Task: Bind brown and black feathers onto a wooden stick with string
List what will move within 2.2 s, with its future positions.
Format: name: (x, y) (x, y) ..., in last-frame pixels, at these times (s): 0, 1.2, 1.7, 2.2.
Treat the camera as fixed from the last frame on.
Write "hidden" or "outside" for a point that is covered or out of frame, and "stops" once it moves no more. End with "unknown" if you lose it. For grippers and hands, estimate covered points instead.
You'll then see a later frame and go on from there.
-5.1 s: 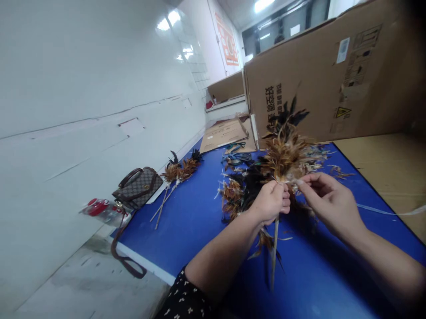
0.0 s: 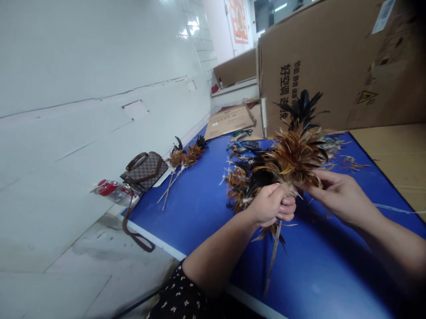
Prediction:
wooden stick with brown and black feathers: (290, 170) (293, 162) (270, 155) (281, 170)

